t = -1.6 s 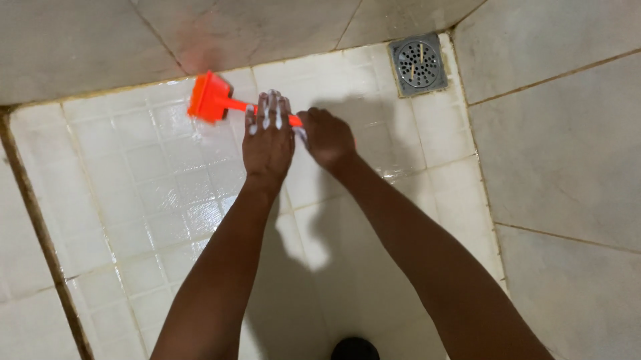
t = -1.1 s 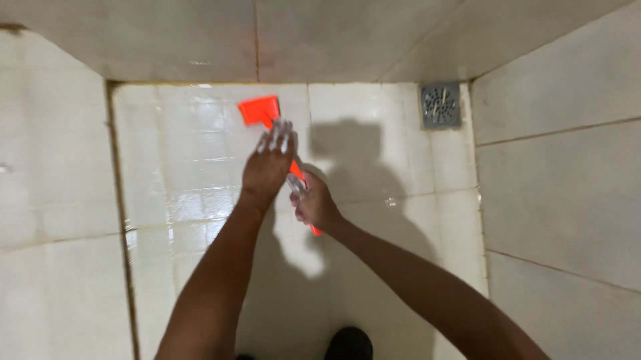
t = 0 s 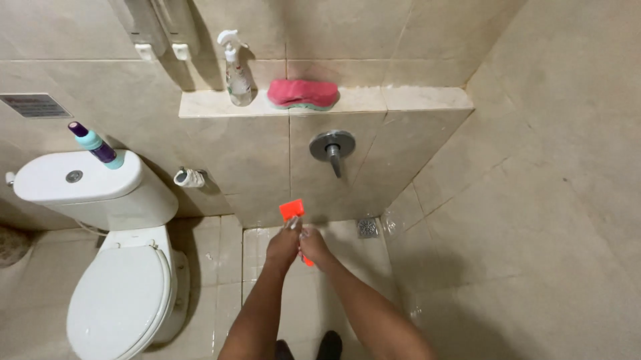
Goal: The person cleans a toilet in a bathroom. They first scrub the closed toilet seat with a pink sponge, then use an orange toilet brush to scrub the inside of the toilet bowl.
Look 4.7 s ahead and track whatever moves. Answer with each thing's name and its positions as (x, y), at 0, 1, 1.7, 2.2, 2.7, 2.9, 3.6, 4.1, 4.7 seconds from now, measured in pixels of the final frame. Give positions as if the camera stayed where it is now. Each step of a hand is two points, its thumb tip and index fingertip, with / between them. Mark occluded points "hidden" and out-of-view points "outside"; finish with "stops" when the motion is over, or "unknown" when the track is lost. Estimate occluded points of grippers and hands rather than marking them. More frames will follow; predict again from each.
orange scrub brush: (294, 218) (194, 236) (103, 299) (89, 325) (102, 310) (98, 289) (103, 288) (103, 299) (100, 310)
left hand: (294, 240)/(299, 219) (195, 269)/(200, 243) (84, 350)/(95, 313) outside/(90, 344) outside/(90, 338) (69, 342)/(82, 318) (73, 348)/(87, 322) outside/(91, 336) outside/(90, 347)
right hand: (298, 230)/(295, 238) (205, 257)/(198, 259) (112, 322)/(109, 321) (91, 355)/(92, 350) (110, 343)/(111, 334) (109, 327)/(111, 319) (106, 335)/(109, 324) (98, 351)/(99, 339) outside/(86, 354)

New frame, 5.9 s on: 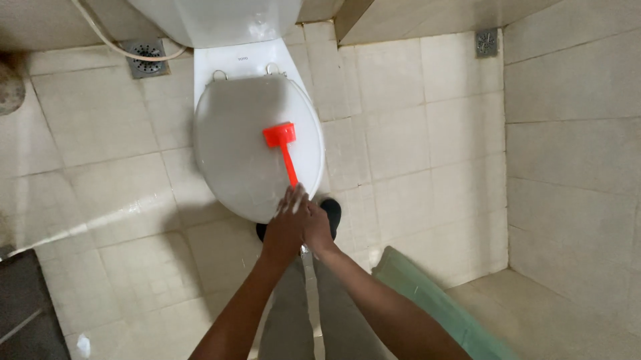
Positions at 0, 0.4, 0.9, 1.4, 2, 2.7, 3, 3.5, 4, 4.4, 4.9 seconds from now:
orange scrub brush: (286, 158) (282, 141) (270, 118) (272, 147) (275, 171) (281, 165) (290, 181) (267, 154) (258, 173) (265, 201) (262, 180)
left hand: (306, 220)/(303, 193) (293, 205)/(296, 171) (283, 171)/(284, 145) (283, 205)/(285, 176) (296, 233)/(294, 202) (305, 213)/(297, 187) (309, 225)/(304, 203) (285, 207)/(279, 181) (275, 229)/(269, 202) (276, 253)/(277, 228) (270, 233)/(274, 207)
right hand: (301, 212)/(294, 200) (297, 187)/(286, 190) (286, 171)/(276, 167) (288, 193)/(284, 190) (296, 222)/(289, 217) (299, 216)/(293, 210) (310, 224)/(307, 220) (282, 219)/(277, 208) (268, 234)/(266, 224) (276, 262)/(273, 248) (277, 239)/(275, 230)

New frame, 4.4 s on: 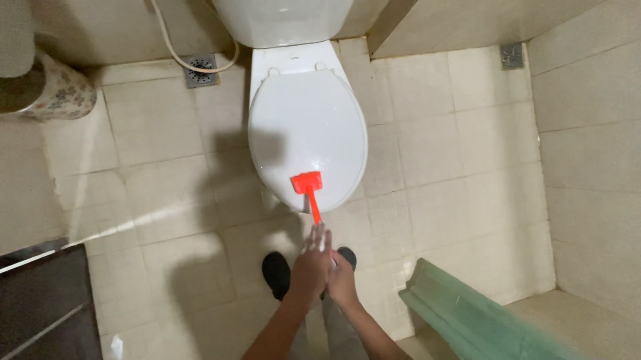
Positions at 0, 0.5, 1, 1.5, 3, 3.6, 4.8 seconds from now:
orange scrub brush: (312, 202) (309, 182) (306, 180) (293, 202) (301, 175) (312, 173) (321, 173)
left hand: (323, 252)/(324, 228) (317, 233)/(322, 207) (317, 235)/(317, 210) (309, 257)/(309, 229) (310, 231)/(311, 200) (317, 228)/(320, 200) (327, 242)/(331, 205)
right hand: (323, 261)/(320, 248) (323, 239)/(320, 231) (322, 244)/(315, 227) (312, 258)/(308, 249) (310, 234)/(304, 225) (317, 230)/(310, 222) (325, 231)/(319, 219)

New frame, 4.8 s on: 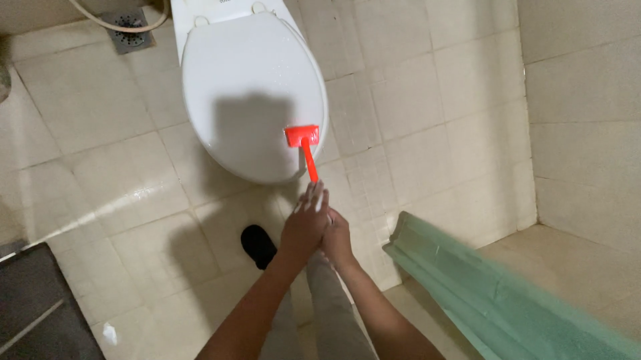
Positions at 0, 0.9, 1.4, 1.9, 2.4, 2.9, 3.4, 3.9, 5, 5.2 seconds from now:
orange scrub brush: (309, 158) (319, 156) (321, 175) (316, 202) (299, 163) (273, 161) (277, 196) (262, 178) (280, 218) (278, 193)
left hand: (325, 230)/(324, 191) (330, 207)/(331, 181) (337, 230)/(334, 203) (330, 262)/(328, 231) (313, 213)/(311, 187) (294, 214)/(289, 188) (295, 251)/(291, 224) (280, 234)/(277, 207) (295, 277)/(294, 250) (291, 253)/(291, 225)
right hand: (322, 218)/(315, 206) (328, 212)/(320, 207) (330, 229)/(322, 226) (327, 259)/(319, 250) (315, 214)/(305, 210) (291, 217)/(286, 207) (292, 254)/(287, 241) (281, 238)/(278, 227) (295, 282)/(290, 270) (291, 258)/(287, 246)

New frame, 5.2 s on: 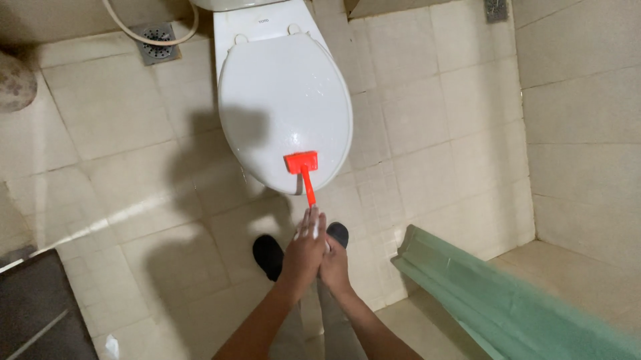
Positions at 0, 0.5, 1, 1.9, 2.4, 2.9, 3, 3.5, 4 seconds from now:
orange scrub brush: (306, 182) (307, 164) (316, 162) (323, 172) (324, 130) (317, 175) (315, 159) (304, 114) (300, 155)
left hand: (318, 239)/(319, 213) (316, 219)/(318, 193) (326, 216)/(327, 191) (337, 223)/(336, 200) (339, 181)/(337, 156) (331, 229)/(331, 204) (331, 214)/(330, 187) (320, 170)/(316, 141) (316, 212)/(312, 183)
right hand: (316, 246)/(312, 234) (315, 224)/(310, 213) (326, 225)/(318, 214) (336, 230)/(328, 224) (338, 187)/(327, 183) (333, 232)/(324, 227) (331, 214)/(322, 207) (321, 165)/(308, 169) (315, 214)/(307, 204)

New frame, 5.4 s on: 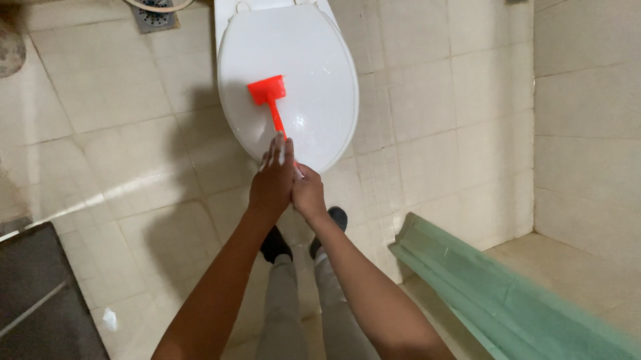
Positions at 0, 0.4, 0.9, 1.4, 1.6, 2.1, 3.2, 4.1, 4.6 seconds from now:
orange scrub brush: (274, 112) (280, 175) (247, 134) (289, 194) (286, 171) (290, 154) (325, 181) (331, 162) (333, 101)
left hand: (292, 170)/(286, 139) (301, 235)/(292, 205) (271, 189)/(260, 157) (304, 254)/(302, 223) (304, 234)/(298, 200) (306, 213)/(303, 182) (341, 239)/(340, 210) (344, 217)/(345, 192) (342, 155)/(343, 128)
right hand: (292, 170)/(285, 166) (297, 233)/(290, 230) (271, 191)/(264, 190) (306, 255)/(296, 251) (303, 233)/(294, 226) (307, 217)/(297, 210) (341, 241)/(329, 237) (348, 220)/(333, 229) (351, 157)/(336, 168)

